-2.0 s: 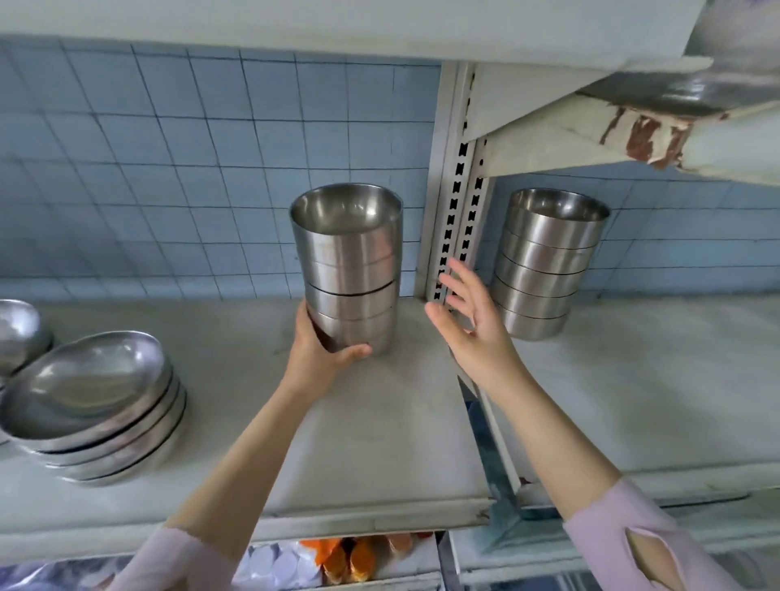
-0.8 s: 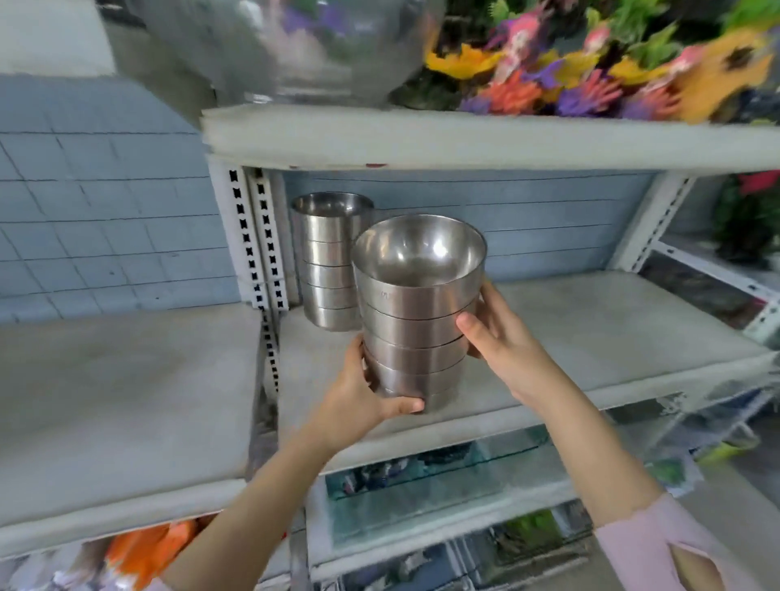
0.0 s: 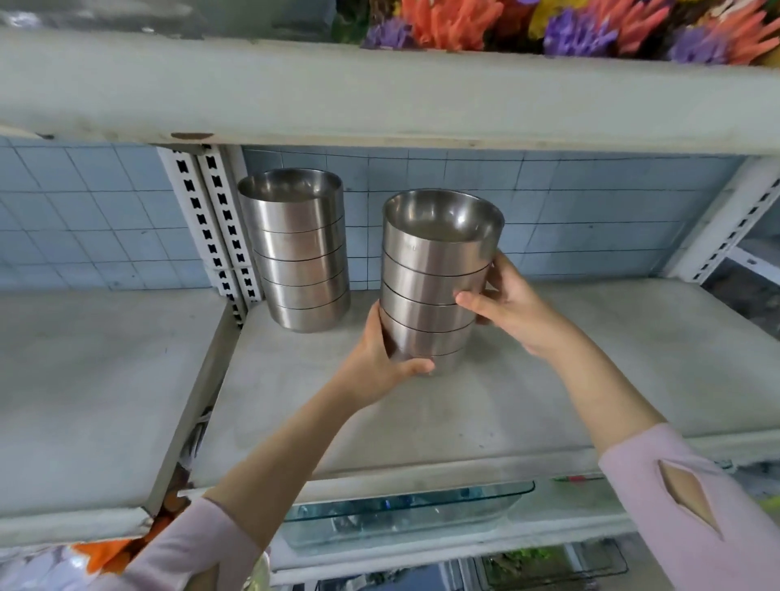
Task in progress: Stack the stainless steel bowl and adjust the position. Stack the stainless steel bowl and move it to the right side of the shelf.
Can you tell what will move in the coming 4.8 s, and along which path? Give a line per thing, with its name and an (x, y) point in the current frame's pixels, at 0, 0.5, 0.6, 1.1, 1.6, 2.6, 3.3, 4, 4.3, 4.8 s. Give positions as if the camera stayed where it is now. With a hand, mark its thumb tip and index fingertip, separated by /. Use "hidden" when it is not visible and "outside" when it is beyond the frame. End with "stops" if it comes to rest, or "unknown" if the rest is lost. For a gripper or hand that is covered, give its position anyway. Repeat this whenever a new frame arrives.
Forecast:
tall stack of deep steel bowls: (434, 280) (432, 243) stops
left hand: (438, 367)/(401, 302) (441, 317)/(396, 277) (445, 314)/(395, 276) (420, 344)/(376, 308) outside outside outside outside unknown
right hand: (453, 299)/(461, 251) (450, 253)/(449, 226) (448, 249)/(449, 227) (470, 289)/(482, 261) (55, 576)/(69, 492) outside outside unknown

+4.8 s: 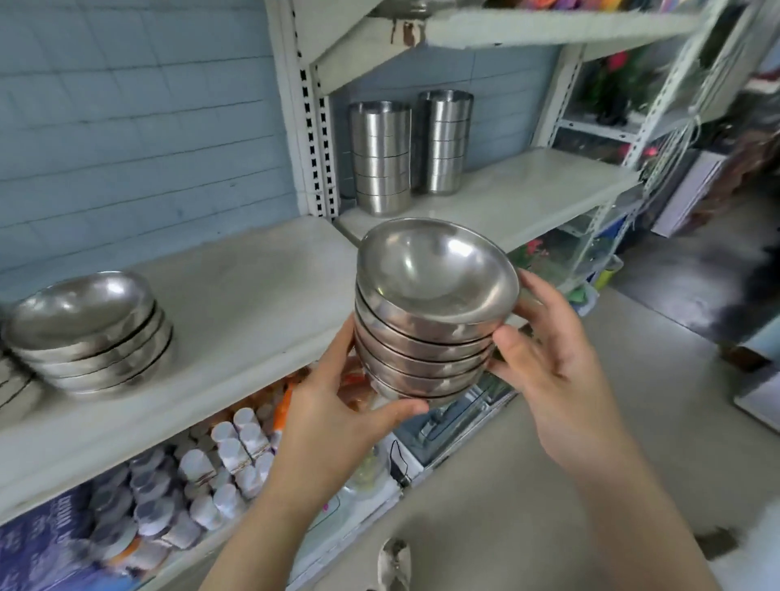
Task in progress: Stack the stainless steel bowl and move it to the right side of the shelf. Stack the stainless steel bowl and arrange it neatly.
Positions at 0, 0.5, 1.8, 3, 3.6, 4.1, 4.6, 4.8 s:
stack of five shallow steel bowls: (430, 311) (514, 202) (493, 145) (486, 146) stops
left hand: (429, 418)/(377, 312) (507, 256)/(477, 205) (504, 173)/(475, 165) (465, 227)/(448, 214) (289, 502)/(234, 504) outside outside outside
right hand: (502, 332)/(510, 266) (538, 210)/(552, 191) (513, 150)/(498, 139) (489, 190)/(475, 178) (303, 337)/(264, 313) outside outside outside

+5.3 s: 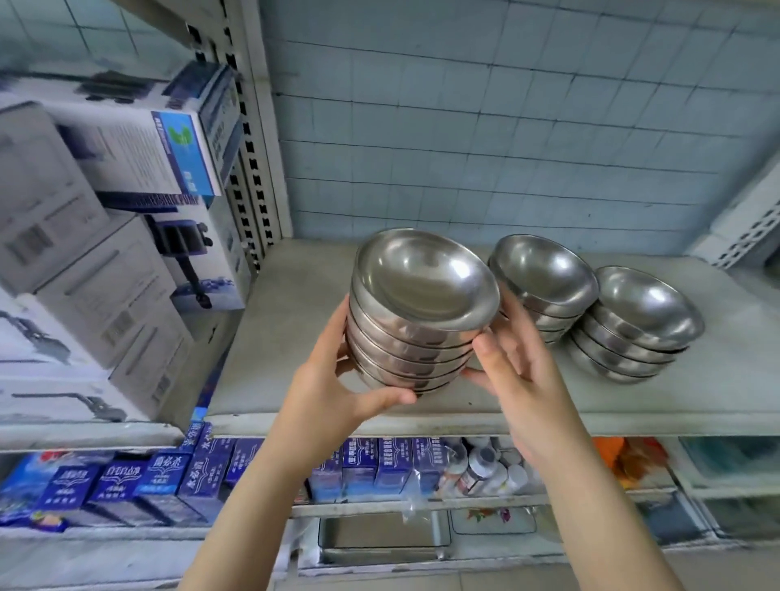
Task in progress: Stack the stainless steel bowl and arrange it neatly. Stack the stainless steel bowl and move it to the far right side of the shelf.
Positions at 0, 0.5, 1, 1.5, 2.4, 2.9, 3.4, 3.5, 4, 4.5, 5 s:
stack of five shallow steel bowls: (418, 311) outside outside outside outside outside outside stops
left hand: (423, 401)/(366, 296) outside/(725, 393) outside outside outside outside outside outside outside outside outside
right hand: (476, 342)/(487, 274) outside outside outside outside outside outside outside outside outside outside

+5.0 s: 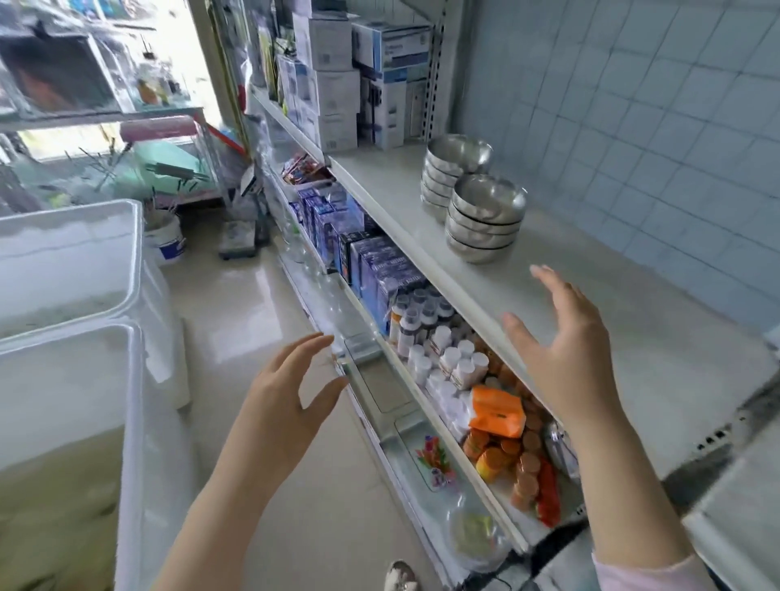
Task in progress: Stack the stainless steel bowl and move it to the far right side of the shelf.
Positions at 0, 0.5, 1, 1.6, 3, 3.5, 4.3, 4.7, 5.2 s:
stack of five shallow steel bowls: (452, 174) (452, 174) (449, 169) (405, 162) (403, 181) outside hidden hidden hidden
left hand: (342, 383)/(333, 337) (398, 219)/(393, 181) (430, 206)/(440, 169) (385, 191)/(412, 171) (357, 212)/(426, 168) outside/(745, 507) unknown
right hand: (506, 314)/(530, 270) (465, 214)/(529, 194) (443, 201)/(484, 201) (391, 155)/(446, 155) (357, 179)/(463, 173) unknown

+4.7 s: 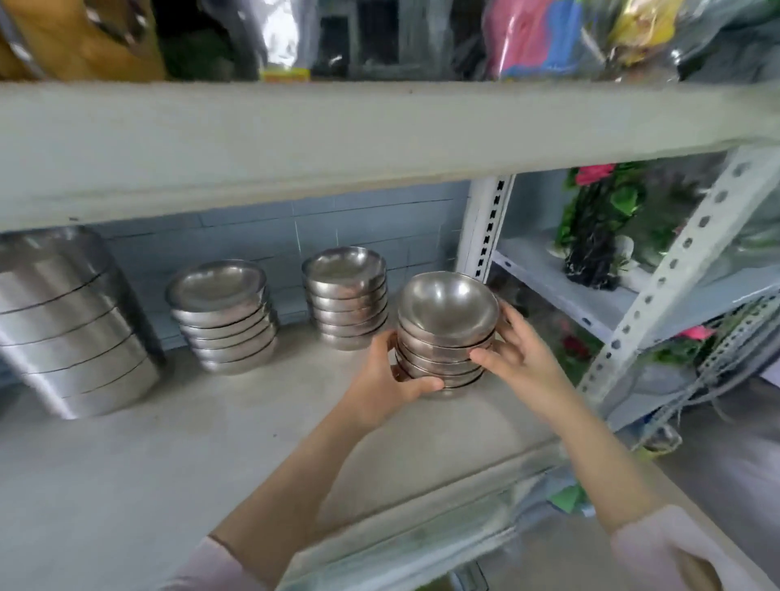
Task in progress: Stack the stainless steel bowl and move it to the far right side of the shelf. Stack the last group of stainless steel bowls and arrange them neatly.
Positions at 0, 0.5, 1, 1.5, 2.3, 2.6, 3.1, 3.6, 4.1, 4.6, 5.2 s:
stack of five shallow steel bowls: (445, 331) (449, 279) (442, 275) stops
stack of four shallow steel bowls: hidden hidden hidden hidden hidden hidden hidden hidden hidden outside (417, 364)
left hand: (441, 386)/(404, 333) (455, 321)/(412, 293) (455, 329)/(403, 307) outside unknown
right hand: (470, 354)/(489, 292) (472, 290)/(470, 256) (482, 274)/(486, 257) outside/(129, 570) unknown

